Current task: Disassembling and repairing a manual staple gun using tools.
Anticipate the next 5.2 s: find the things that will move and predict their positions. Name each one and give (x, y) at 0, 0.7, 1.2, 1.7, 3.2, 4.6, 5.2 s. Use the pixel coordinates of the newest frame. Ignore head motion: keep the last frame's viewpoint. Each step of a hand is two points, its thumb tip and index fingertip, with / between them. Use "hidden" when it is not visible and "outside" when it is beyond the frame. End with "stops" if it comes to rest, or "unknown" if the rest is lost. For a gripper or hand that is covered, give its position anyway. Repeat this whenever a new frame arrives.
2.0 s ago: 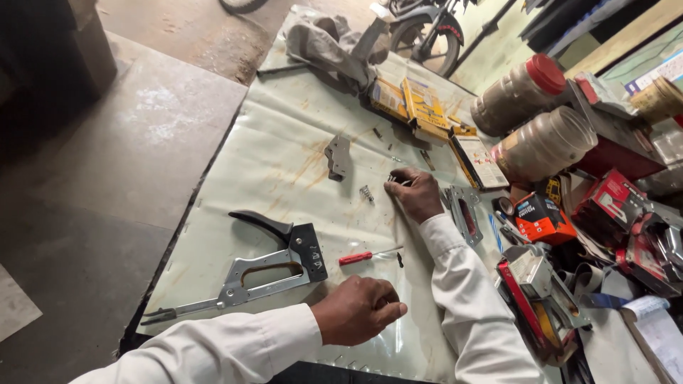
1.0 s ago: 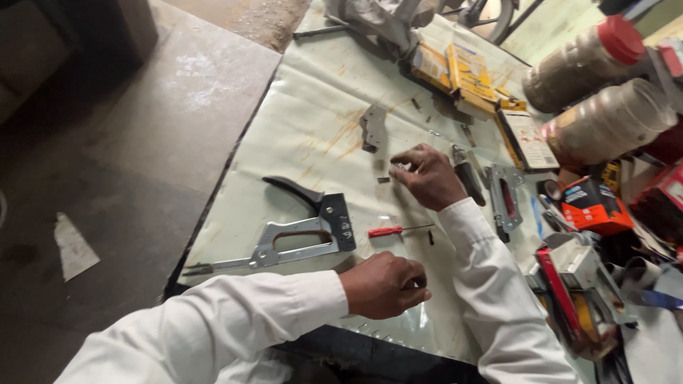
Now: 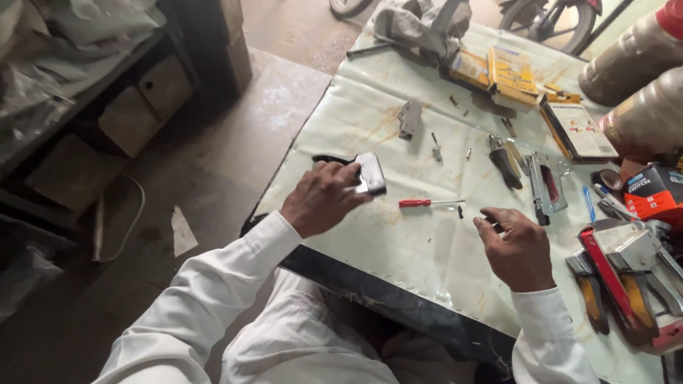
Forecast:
silver staple gun body: (344, 188) (322, 224) (331, 241) (331, 243) (352, 231) (319, 229) (333, 226)
black staple gun head cover: (370, 173) (342, 181) (355, 205) (357, 206) (395, 223) (380, 262) (390, 254)
black staple gun lever: (331, 160) (370, 224) (372, 252) (373, 252) hidden (357, 210) (367, 211)
small red screwdriver: (419, 203) (417, 203) (415, 204) (405, 199) (458, 207) (468, 243) (468, 243)
short metal pivot pin: hidden hidden hidden hidden hidden (323, 236) (403, 202)
left hand: (365, 206)/(354, 165) (327, 180)/(341, 201) (348, 209)/(347, 222) (355, 217)/(349, 216) (390, 237)/(388, 229) (356, 276)/(368, 256) (359, 274)/(373, 253)
right hand: (480, 220)/(486, 210) (422, 196)/(418, 190) (418, 198)/(425, 183) (390, 200)/(409, 191) (442, 211)/(461, 192) (379, 246)/(380, 241) (423, 206)/(431, 186)

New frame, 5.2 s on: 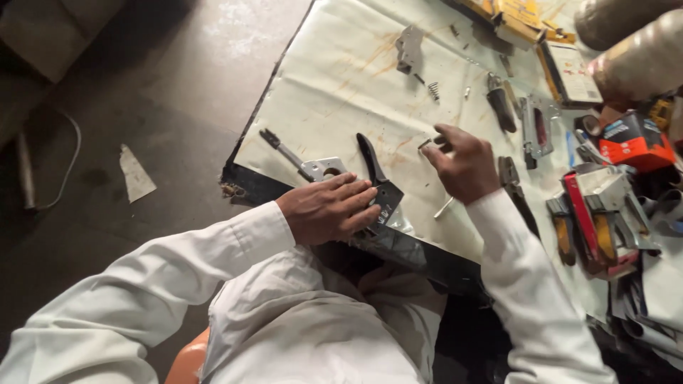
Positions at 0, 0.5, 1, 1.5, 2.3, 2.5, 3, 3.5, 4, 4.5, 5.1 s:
silver staple gun body: (331, 173) (349, 198) (353, 197) (353, 186) (322, 165) (320, 157) (312, 150) (304, 157) (286, 156) (290, 165) (290, 165)
black staple gun head cover: (384, 203) (385, 203) (416, 224) (448, 199) (446, 204) stops
black staple gun lever: (368, 157) (368, 154) (366, 152) (368, 134) (352, 119) (340, 106) (312, 101) (297, 113) (284, 112) (291, 115) (292, 119)
small red screwdriver: (446, 206) (446, 206) (446, 206) (446, 206) (446, 206) (446, 206) (446, 206) (446, 206) (516, 197) (444, 204) (414, 170)
large dark pliers: (513, 190) (513, 190) (513, 190) (513, 190) (513, 190) (513, 190) (511, 208) (522, 207) stops
short metal pivot pin: (425, 144) (380, 162) stops
left hand: (357, 224)/(372, 202) (355, 237)/(368, 176) (345, 233)/(363, 177) (346, 219)/(361, 167) (317, 178)/(330, 146) (313, 169)/(323, 135) (304, 162)/(306, 130) (296, 171)/(295, 140) (280, 168)/(270, 123) (285, 174)/(292, 126) (286, 172)/(296, 128)
right hand: (423, 151)/(432, 130) (374, 238)/(403, 181) (420, 259)/(421, 189) (435, 208)/(455, 175) (383, 180)/(388, 155) (403, 185)/(411, 168) (497, 233)/(509, 225) (477, 206)/(495, 203) (487, 211)/(502, 200) (407, 192)/(406, 177) (377, 160)/(380, 146)

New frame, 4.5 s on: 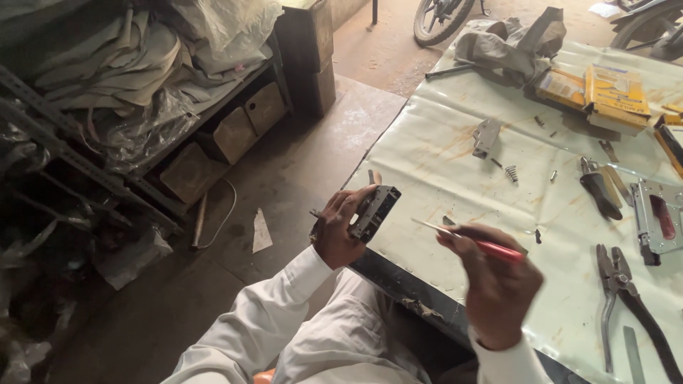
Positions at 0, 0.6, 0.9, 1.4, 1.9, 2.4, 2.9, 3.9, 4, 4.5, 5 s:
silver staple gun body: (369, 214) (368, 214) (404, 220) (447, 199) (456, 185) (458, 182) (452, 183) (451, 182) (450, 181) (448, 174) (464, 180)
black staple gun lever: (374, 177) (373, 179) (396, 188) (442, 168) (450, 152) (450, 149) (442, 150) (437, 151) (436, 151) (436, 146) (481, 146)
small red screwdriver: (491, 249) (465, 218) (495, 214) (541, 189) (509, 203) (509, 197) (481, 192) (485, 175) (483, 180) (541, 186) (540, 181)
left hand: (365, 222)/(373, 184) (365, 220)/(375, 185) (390, 224)/(415, 197) (428, 203)/(461, 180) (436, 196)/(469, 167) (439, 193)/(469, 163) (436, 191)/(463, 163) (432, 191)/(458, 160) (431, 191)/(458, 160) (429, 182)/(456, 153) (449, 184)/(482, 147)
right hand: (463, 240)/(463, 228) (436, 212)/(440, 201) (472, 211)/(471, 205) (513, 191)/(512, 185) (496, 202)/(494, 198) (495, 200)/(491, 202) (471, 198)/(461, 196) (475, 191)/(470, 176) (473, 193)/(469, 176) (528, 201)/(524, 192) (527, 203)/(521, 186)

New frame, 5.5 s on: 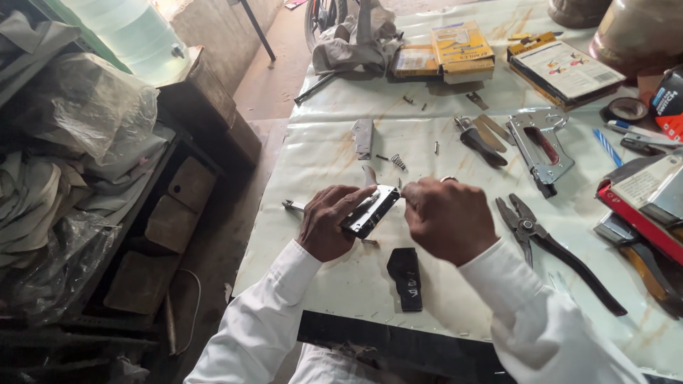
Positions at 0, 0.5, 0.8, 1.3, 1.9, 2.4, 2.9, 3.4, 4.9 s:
silver staple gun body: (365, 210) (366, 208) (367, 208) (366, 209) (367, 205) (368, 198) (356, 196) (386, 230) (381, 209)
black staple gun lever: (368, 173) (367, 175) (366, 176) (367, 176) (362, 177) (345, 178) (341, 174) (382, 191) (440, 159)
small red screwdriver: (406, 192) (399, 195) (404, 191) (402, 192) hidden hidden hidden (443, 168) hidden
small coil spring: hidden hidden hidden hidden hidden (399, 181) (420, 195) hidden (422, 239)
left hand: (362, 216)/(373, 183) (355, 217)/(374, 186) (360, 216)/(374, 186) (360, 216)/(373, 187) (355, 218)/(376, 187) (356, 209)/(371, 179) (349, 207)/(357, 176) (384, 231)/(395, 206) (377, 214)/(387, 191)
right hand: (408, 206)/(408, 203) (395, 197)/(422, 207) (402, 193)/(427, 202) (400, 196)/(430, 202) (391, 198)/(423, 209) (397, 186)/(426, 199) (433, 196)/(449, 200) (425, 177)/(434, 196) (458, 146)/(472, 144)

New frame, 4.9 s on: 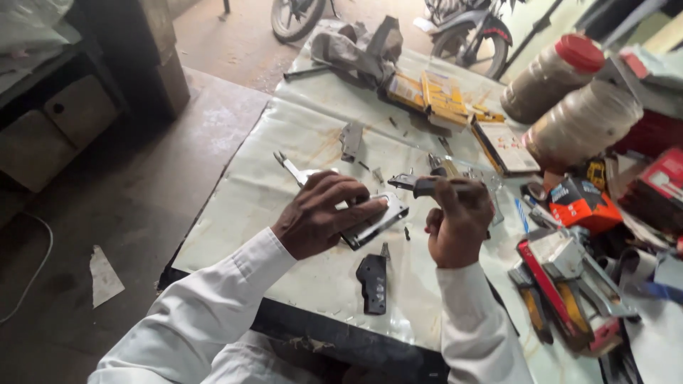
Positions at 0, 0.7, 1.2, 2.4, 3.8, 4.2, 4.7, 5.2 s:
silver staple gun body: (368, 218) (349, 190) (351, 194) (295, 169) (282, 161) (290, 155) stops
black staple gun lever: (425, 187) (417, 207) (430, 217) stops
small red screwdriver: hidden hidden hidden (387, 214) (406, 262) stops
large dark pliers: (470, 267) (470, 267) (470, 267) (470, 267) hidden (359, 269) (306, 225) (310, 226)
left hand: (357, 221)/(384, 202) (332, 196)/(357, 171) (340, 197)/(355, 174) (276, 140)/(291, 146) (261, 138)/(282, 143) (263, 136)/(285, 137) (260, 139)/(287, 138) (260, 132)/(289, 139)
right hand: (443, 181)/(450, 182) (427, 180)/(429, 177) (366, 208)/(363, 198) (380, 221)/(390, 218) unknown

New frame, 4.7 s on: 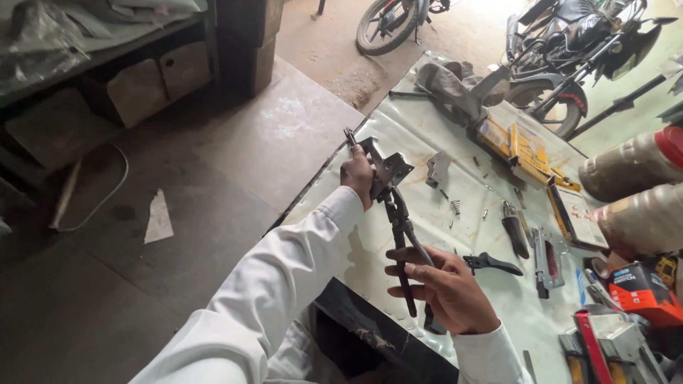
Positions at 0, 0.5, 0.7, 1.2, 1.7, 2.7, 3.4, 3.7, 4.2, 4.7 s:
silver staple gun body: (380, 171) (384, 170) (385, 173) (339, 158) (345, 164) (362, 178) stops
large dark pliers: (403, 233) (403, 234) (398, 231) (431, 309) (445, 325) (516, 335) stops
flat metal leaf spring strips: hidden hidden hidden (407, 242) (409, 244) (404, 237) (402, 239) (400, 242) (405, 241) (434, 238)
small flat metal plate: hidden hidden hidden (346, 308) (346, 308) (353, 278) (371, 234) (371, 234) (387, 235) (405, 249)
left hand: (356, 146)/(376, 151) (360, 140)/(379, 153) (359, 136)/(377, 150) (316, 119)/(332, 133) unknown
right hand: (409, 265)/(396, 255) (404, 259)/(401, 256) (393, 264)/(396, 270) (430, 337)/(432, 342) (453, 344)/(437, 343) (411, 257)/(423, 255) (410, 252)/(418, 252) (414, 257)/(417, 250) (416, 257)/(420, 252) (441, 242)/(439, 235)

